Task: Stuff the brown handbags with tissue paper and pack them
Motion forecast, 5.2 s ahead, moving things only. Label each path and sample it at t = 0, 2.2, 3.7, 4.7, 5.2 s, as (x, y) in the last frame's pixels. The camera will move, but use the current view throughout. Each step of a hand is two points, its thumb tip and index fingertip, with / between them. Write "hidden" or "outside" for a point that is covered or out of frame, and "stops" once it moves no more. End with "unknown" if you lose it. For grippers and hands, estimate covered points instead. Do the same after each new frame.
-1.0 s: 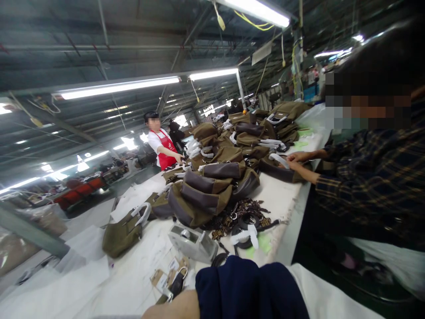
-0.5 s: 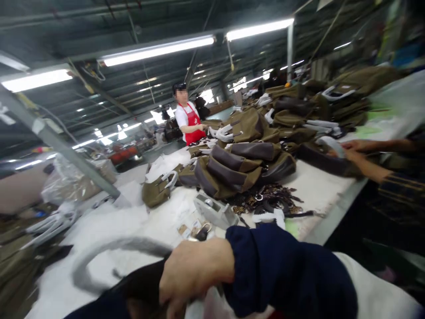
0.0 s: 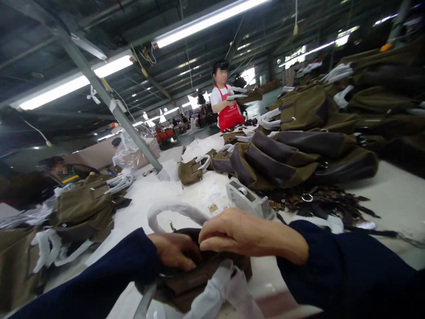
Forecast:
brown handbag with white-wrapped handles: (196, 276) (199, 264) stops
right hand: (205, 251)/(204, 249) outside outside outside outside

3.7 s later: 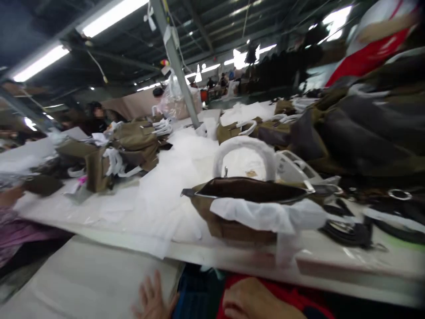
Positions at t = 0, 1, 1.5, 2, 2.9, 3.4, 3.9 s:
large sheet of off-white tissue paper: (90, 284) (83, 305) (89, 308) outside hidden hidden outside
right hand: (227, 312)/(229, 316) outside outside outside unknown

